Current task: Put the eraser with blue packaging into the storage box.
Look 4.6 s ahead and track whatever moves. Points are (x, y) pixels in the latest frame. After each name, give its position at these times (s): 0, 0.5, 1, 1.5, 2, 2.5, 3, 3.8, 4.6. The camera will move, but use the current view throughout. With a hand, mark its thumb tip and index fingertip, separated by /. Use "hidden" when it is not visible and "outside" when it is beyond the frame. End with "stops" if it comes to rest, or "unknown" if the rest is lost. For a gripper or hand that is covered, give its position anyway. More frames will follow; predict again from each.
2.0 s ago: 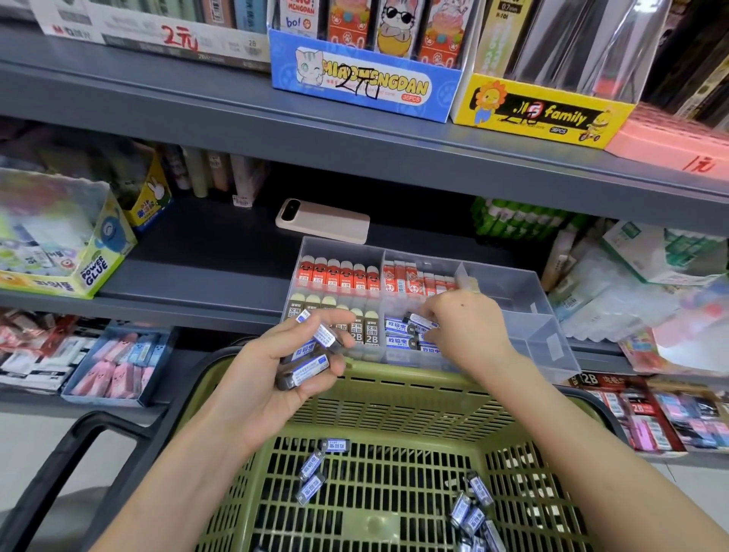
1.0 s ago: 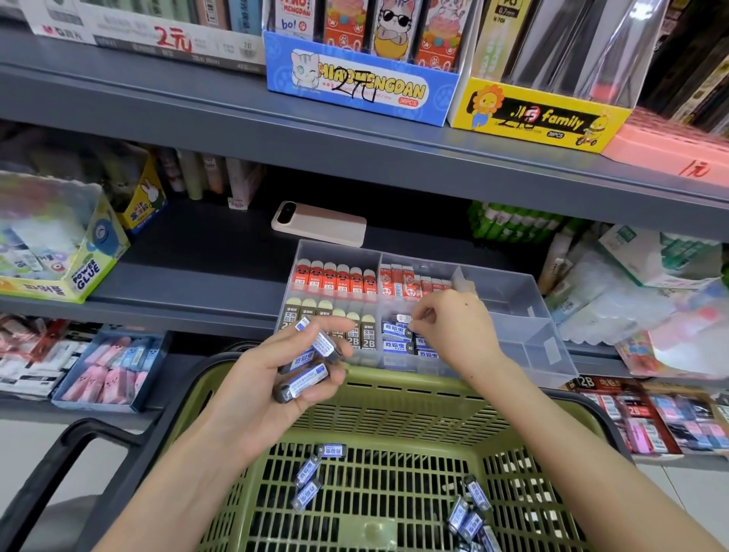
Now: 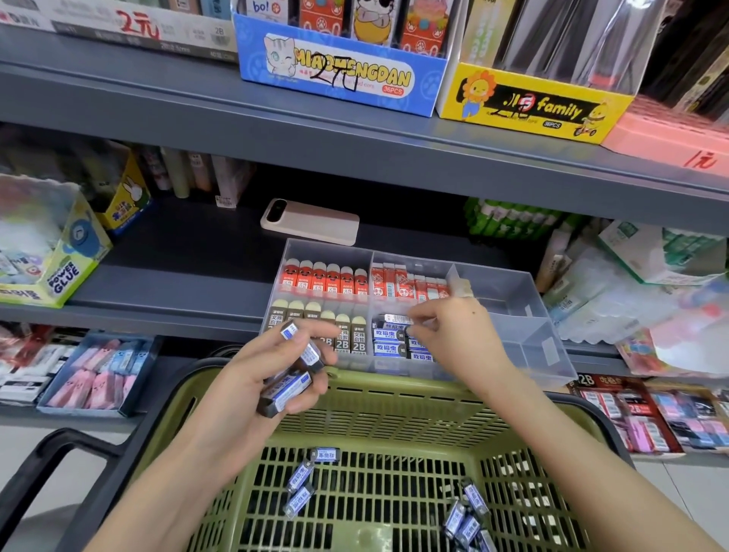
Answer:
bunch of blue-label erasers: (288, 384) (289, 386) (290, 388) (288, 388) (285, 390) (292, 398) (303, 422) (298, 420) (323, 427)
blue-label eraser: hidden hidden hidden hidden hidden (318, 347) (418, 312) hidden hidden
blue-label eraser: hidden hidden hidden hidden hidden hidden hidden (341, 371) (402, 325)
left hand: (307, 338)/(342, 336) (309, 339)/(343, 338) (311, 342)/(345, 343) (307, 342)/(342, 342) (306, 341)/(341, 341) (311, 327)/(350, 317) (351, 364)/(365, 369) (363, 384)/(355, 367) (354, 354)/(386, 393)
right hand: (413, 321)/(408, 316) (424, 314)/(412, 322) (412, 317)/(410, 314) (426, 317)/(414, 317) (409, 318)/(408, 321) (322, 357)/(324, 363) (410, 302)/(420, 294) (434, 339)/(408, 354) (396, 317)/(399, 310)

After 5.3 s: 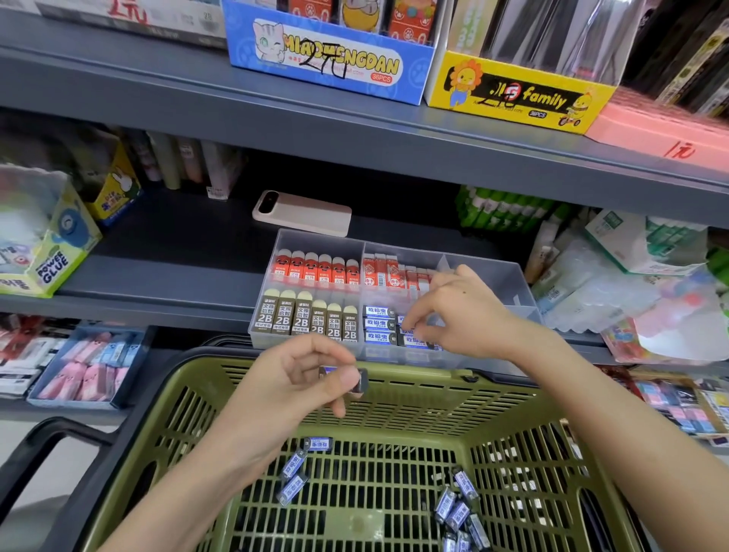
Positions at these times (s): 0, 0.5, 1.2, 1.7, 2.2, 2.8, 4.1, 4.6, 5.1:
bunch of blue-label erasers: (344, 378) (349, 347) hidden hidden hidden hidden hidden hidden hidden
bunch of blue-label erasers: hidden hidden hidden hidden hidden hidden (299, 548) outside (315, 530)
left hand: (358, 383)/(361, 364) (344, 367)/(345, 335) (322, 331)/(330, 321) (325, 336)/(330, 327) (345, 414)/(358, 410) (347, 483)/(360, 474) (335, 542)/(345, 528) (341, 535)/(349, 539) (349, 487)/(365, 509)
right hand: (404, 321)/(394, 322) (393, 322)/(385, 313) (399, 307)/(405, 305) (398, 321)/(397, 305) (444, 523)/(457, 476) (389, 550)/(384, 498) outside outside (347, 488)/(332, 484)

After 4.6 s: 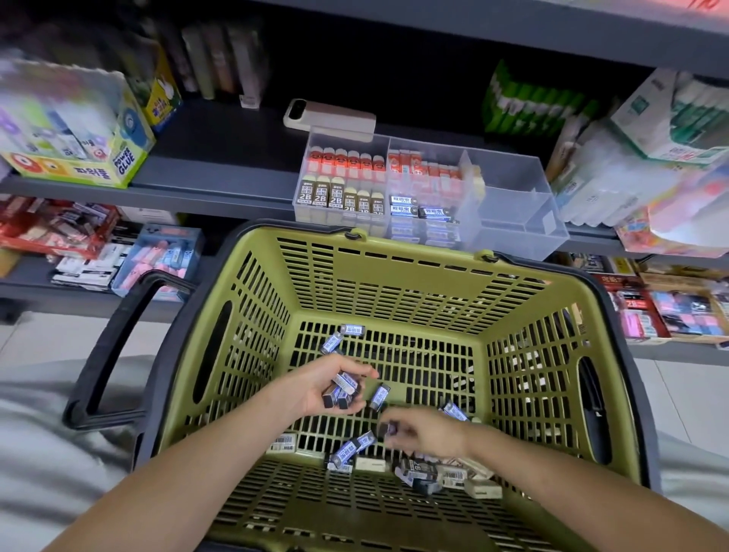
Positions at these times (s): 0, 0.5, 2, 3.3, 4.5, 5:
bunch of blue-label erasers: (341, 390) (352, 374) (334, 345) (347, 200) (335, 195) (338, 201)
blue-label eraser: hidden hidden (384, 301) (443, 184) (434, 201) (436, 207)
left hand: (372, 379)/(378, 384) (378, 343)/(391, 363) (355, 315)/(360, 329) (337, 160)/(379, 175) (323, 157)/(365, 171) (327, 164)/(367, 176)
right hand: (384, 443)/(376, 432) (377, 340)/(364, 337) (375, 309)/(380, 303) (436, 198)/(435, 184) (447, 209)/(450, 200) (437, 203)/(440, 205)

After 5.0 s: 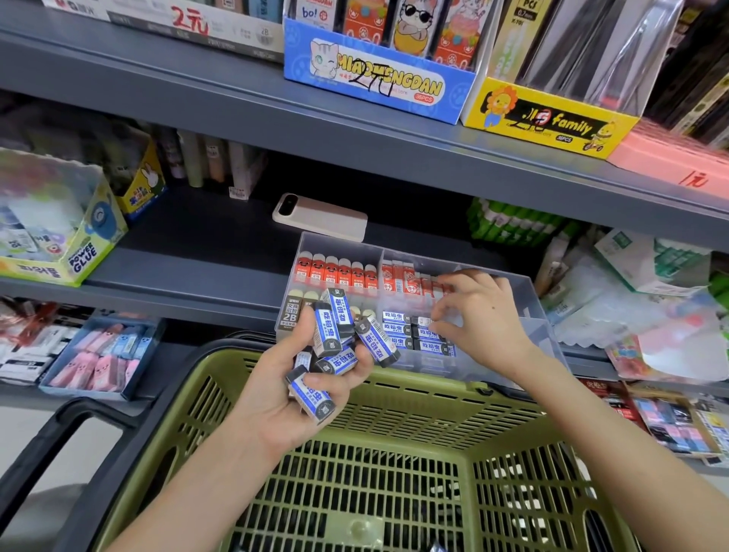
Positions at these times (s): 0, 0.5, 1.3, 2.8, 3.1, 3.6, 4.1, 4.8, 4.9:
blue-label eraser: (429, 323) (429, 320) (428, 317) (436, 321) (443, 307) (440, 316) (427, 319) hidden hidden
right hand: (431, 320)/(434, 321) (422, 320)/(420, 316) (423, 318)/(423, 315) (441, 333)/(450, 326) (461, 318)/(464, 308) (456, 317)/(456, 311) (454, 311)/(453, 329) (406, 304)/(409, 325) (375, 326)/(383, 345)

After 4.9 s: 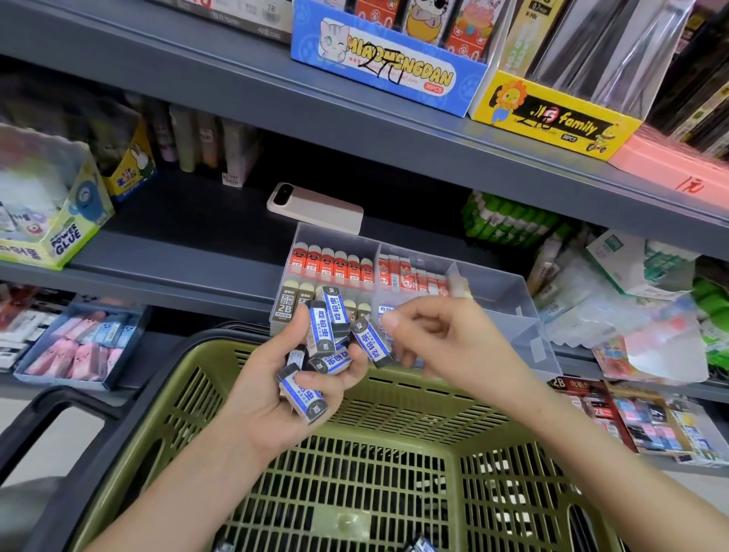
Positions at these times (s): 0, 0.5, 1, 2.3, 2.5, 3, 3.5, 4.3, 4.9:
bunch of blue-label erasers: (323, 351) (304, 340) (312, 345) (319, 369) (319, 370) (325, 387) (316, 371) (312, 336) (306, 341)
blue-label eraser: (371, 341) (428, 319) (400, 338) hidden hidden hidden hidden hidden hidden
blue-label eraser: hidden hidden hidden hidden hidden (361, 321) (393, 313) hidden hidden
blue-label eraser: hidden hidden hidden hidden hidden hidden hidden (322, 360) (417, 300)
left hand: (314, 316)/(359, 315) (298, 300)/(344, 294) (306, 308)/(351, 305) (329, 318)/(361, 313) (330, 314)/(361, 311) (350, 333)/(384, 346) (331, 320)/(363, 326) (313, 282)/(334, 287) (330, 292)/(340, 288)
right hand: (374, 319)/(382, 339) (417, 321)/(437, 333) (391, 330)/(386, 335) (404, 307)/(409, 324) (408, 323)/(419, 340) (374, 309)/(370, 309) (388, 310)/(389, 308) (315, 376)/(330, 361) (423, 304)/(418, 284)

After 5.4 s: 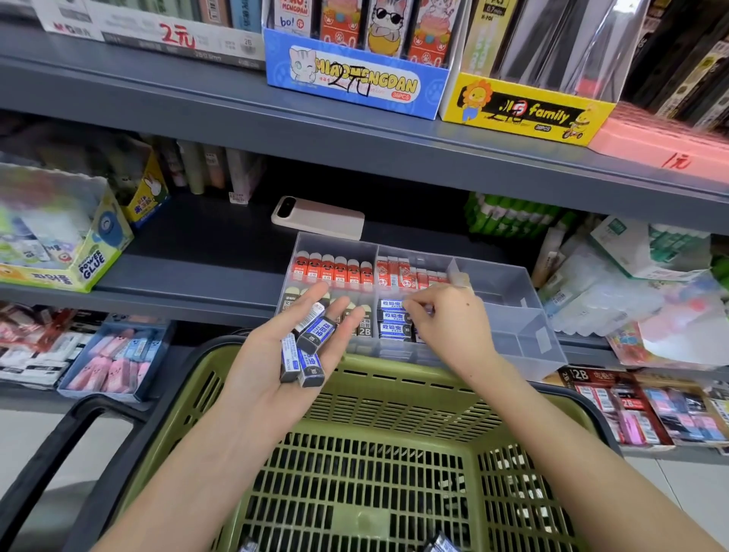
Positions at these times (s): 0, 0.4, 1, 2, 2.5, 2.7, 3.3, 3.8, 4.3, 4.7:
bunch of blue-label erasers: (306, 345) (336, 350) (333, 350) (354, 332) (335, 335) (334, 336) (347, 349) (386, 332) (395, 311) (426, 293)
blue-label eraser: hidden (350, 330) (436, 336) hidden hidden hidden hidden hidden hidden hidden
blue-label eraser: hidden hidden hidden (382, 340) (429, 331) stops
blue-label eraser: hidden hidden hidden hidden (356, 304) (361, 306) (475, 275) (429, 301) (425, 313) hidden
left hand: (326, 302)/(343, 288) (342, 301)/(357, 280) (345, 300)/(358, 282) (363, 281)/(379, 271) (361, 279)/(373, 274) (360, 282)/(380, 283) (385, 304)/(396, 318) (392, 329)/(400, 314) (399, 306)/(397, 288) (431, 293)/(418, 280)
right hand: (410, 299)/(411, 319) (322, 344)/(346, 324) (443, 343)/(428, 328) (370, 359)/(382, 362) (425, 333)/(423, 321) (424, 306)/(421, 313) (457, 283)/(472, 272) (433, 298)/(432, 305) (426, 305)/(424, 315) (425, 307)/(423, 295)

